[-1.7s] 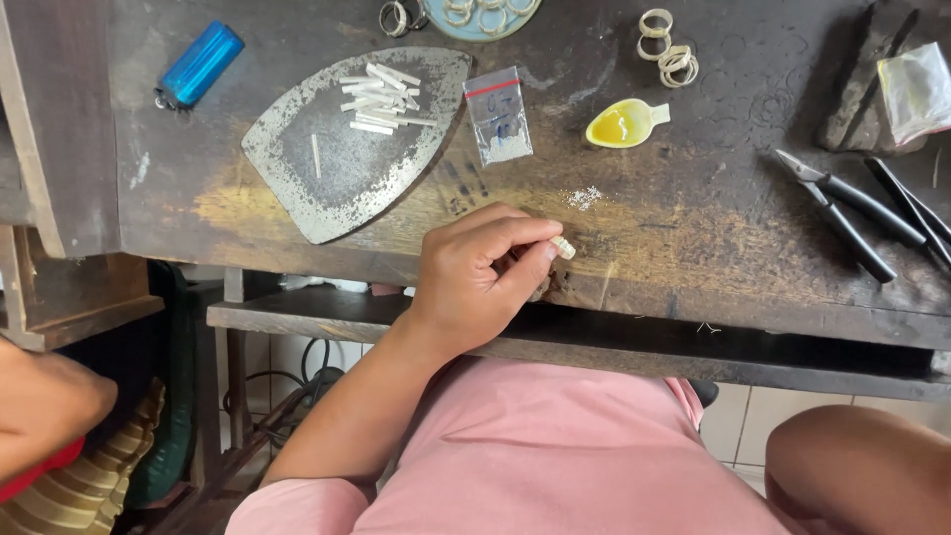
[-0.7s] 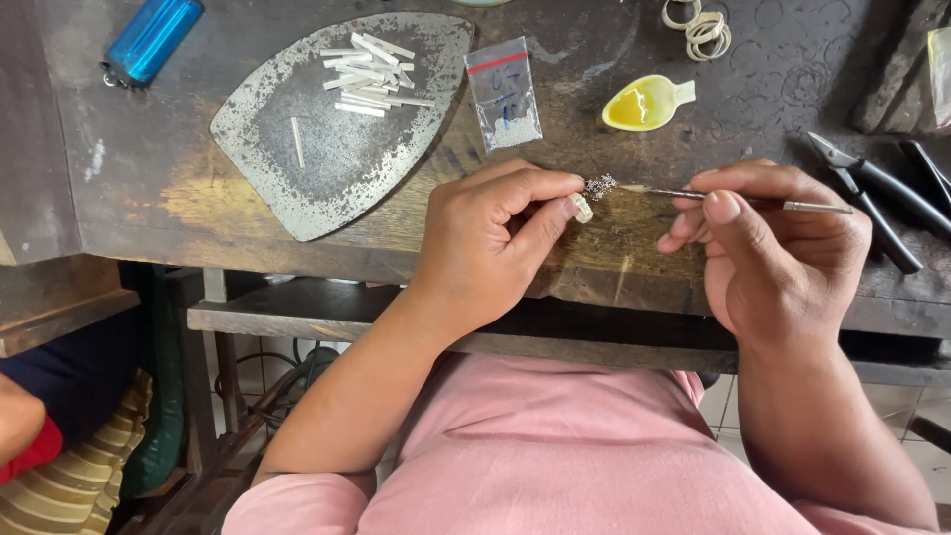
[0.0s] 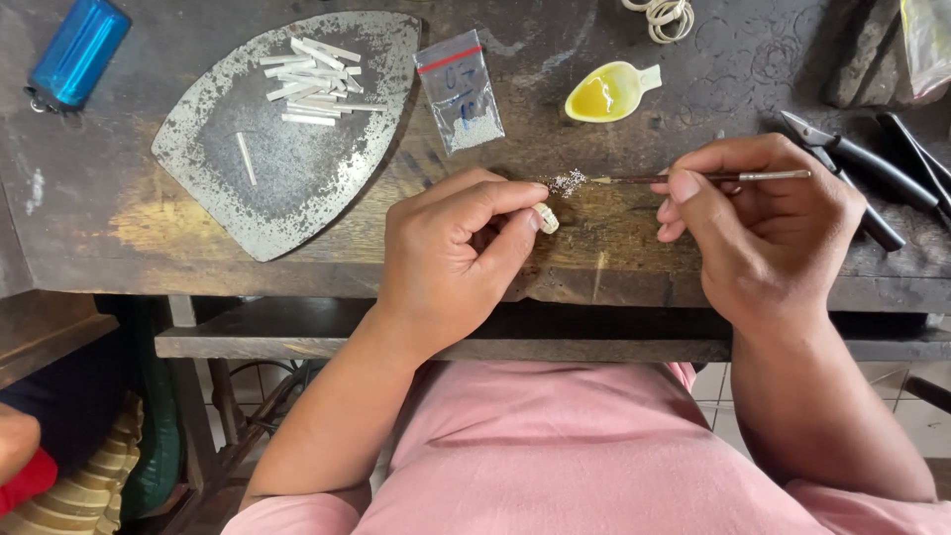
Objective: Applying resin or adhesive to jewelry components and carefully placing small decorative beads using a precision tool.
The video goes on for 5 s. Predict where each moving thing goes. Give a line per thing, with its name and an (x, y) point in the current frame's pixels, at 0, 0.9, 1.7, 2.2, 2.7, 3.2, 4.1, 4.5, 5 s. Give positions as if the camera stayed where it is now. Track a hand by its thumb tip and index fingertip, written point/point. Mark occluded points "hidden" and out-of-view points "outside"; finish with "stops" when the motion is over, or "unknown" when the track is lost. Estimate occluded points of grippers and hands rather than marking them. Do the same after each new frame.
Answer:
thin brown brush with metal end: (701, 178) (692, 198) (674, 202) (674, 205) (677, 206) (676, 207) (676, 210) (675, 211) (695, 206)
right hand: (675, 171)/(680, 176) (681, 195)/(679, 197) (662, 199)/(658, 200) (662, 205)/(658, 205) (668, 209)/(660, 204) (665, 211)/(658, 206) (666, 214)/(660, 207) (663, 216)/(659, 208) (686, 208)/(683, 197)

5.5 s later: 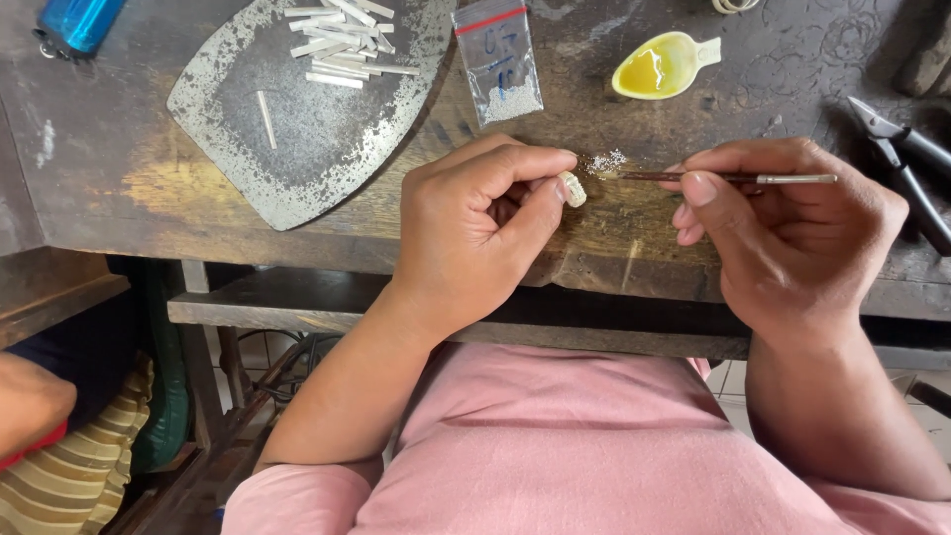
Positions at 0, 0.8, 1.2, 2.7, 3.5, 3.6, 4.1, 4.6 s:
patterned silver ring: (572, 189) (575, 198) (577, 197) (578, 202) (583, 213) (573, 206) (544, 207) (478, 205)
thin brown brush with metal end: (716, 177) (728, 191) (716, 195) (744, 187) (742, 185) (741, 186) (738, 207) (908, 177)
left hand: (563, 177)/(574, 167) (562, 184)/(580, 174) (559, 184)/(578, 176) (565, 187)/(582, 177) (573, 215)/(579, 198) (566, 217)/(567, 192) (536, 231)/(540, 209) (464, 222)/(473, 195)
right hand: (691, 171)/(700, 170) (718, 194)/(713, 180) (693, 201)/(697, 180) (732, 189)/(722, 180) (727, 180)/(725, 182) (729, 180)/(727, 182) (727, 200)/(718, 203) (936, 173)/(895, 146)

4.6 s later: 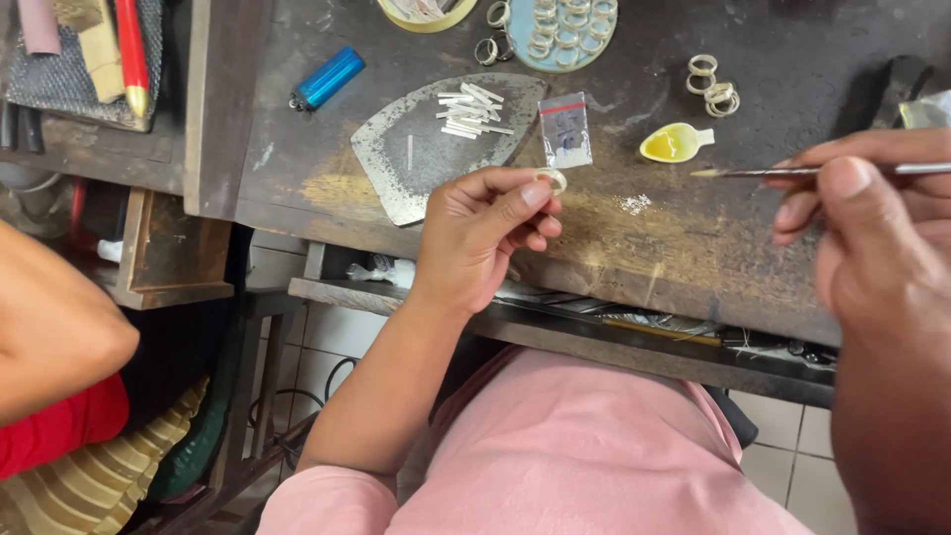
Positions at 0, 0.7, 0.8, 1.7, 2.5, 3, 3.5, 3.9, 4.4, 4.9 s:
patterned silver ring: (550, 181) (460, 35) (466, 36) (476, 42) (477, 44) stops
thin brown brush with metal end: (825, 171) (705, 82) (714, 78) (714, 85) (712, 87) (720, 77) (727, 69) stops
left hand: (540, 190)/(546, 178) (452, 32)/(457, 29) (455, 33)/(461, 37) (462, 28)/(478, 35) (467, 32)/(477, 34) (447, 15)/(455, 5) (448, 40)/(449, 37) (469, 39)/(469, 53) (462, 41)/(470, 62) (465, 40)/(474, 60)
right hand: (835, 161)/(817, 158) (694, 90)/(683, 64) (703, 91)/(687, 66) (700, 106)/(686, 71) (698, 103)/(685, 76) (703, 81)/(691, 63) (713, 79)/(699, 55) stops

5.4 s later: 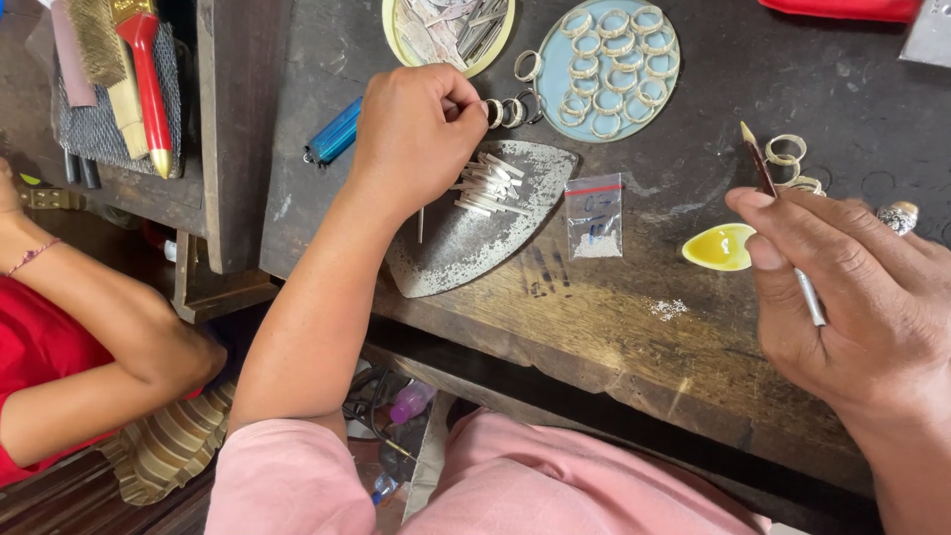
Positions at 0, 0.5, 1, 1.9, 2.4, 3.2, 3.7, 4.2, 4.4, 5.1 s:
thin brown brush with metal end: (783, 223) (783, 224) (781, 225) (781, 223) (778, 223) (782, 221) (782, 209) (787, 204) (783, 211) (793, 206)
left hand: (468, 111)/(477, 132) (468, 114)/(468, 135) (469, 115)/(461, 136) (468, 110)/(472, 132) (468, 110)/(472, 132) (459, 116)/(453, 143) outside/(636, 488) unknown
right hand: (764, 229)/(750, 194) (767, 229)/(751, 194) (765, 228)/(748, 198) (762, 225)/(745, 194) (763, 226)/(747, 195) (764, 228)/(750, 191) (770, 219)/(762, 188) (773, 217)/(764, 183) (774, 224)/(762, 190) (782, 220)/(766, 187)

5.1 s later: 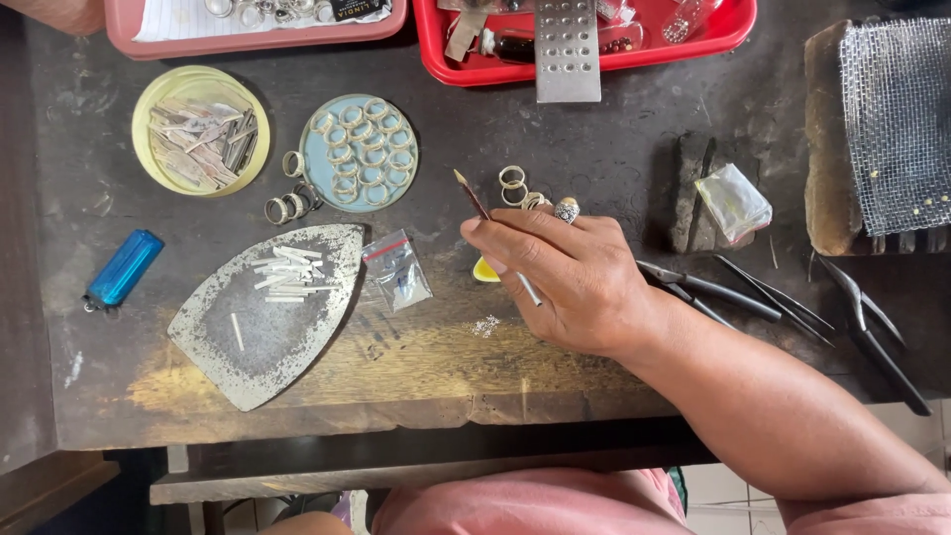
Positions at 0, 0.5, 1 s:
left hand: (321, 492)/(425, 484) outside (420, 279)/(423, 275)
right hand: (498, 248)/(472, 229) (490, 249)/(469, 231) (483, 226)/(466, 218)

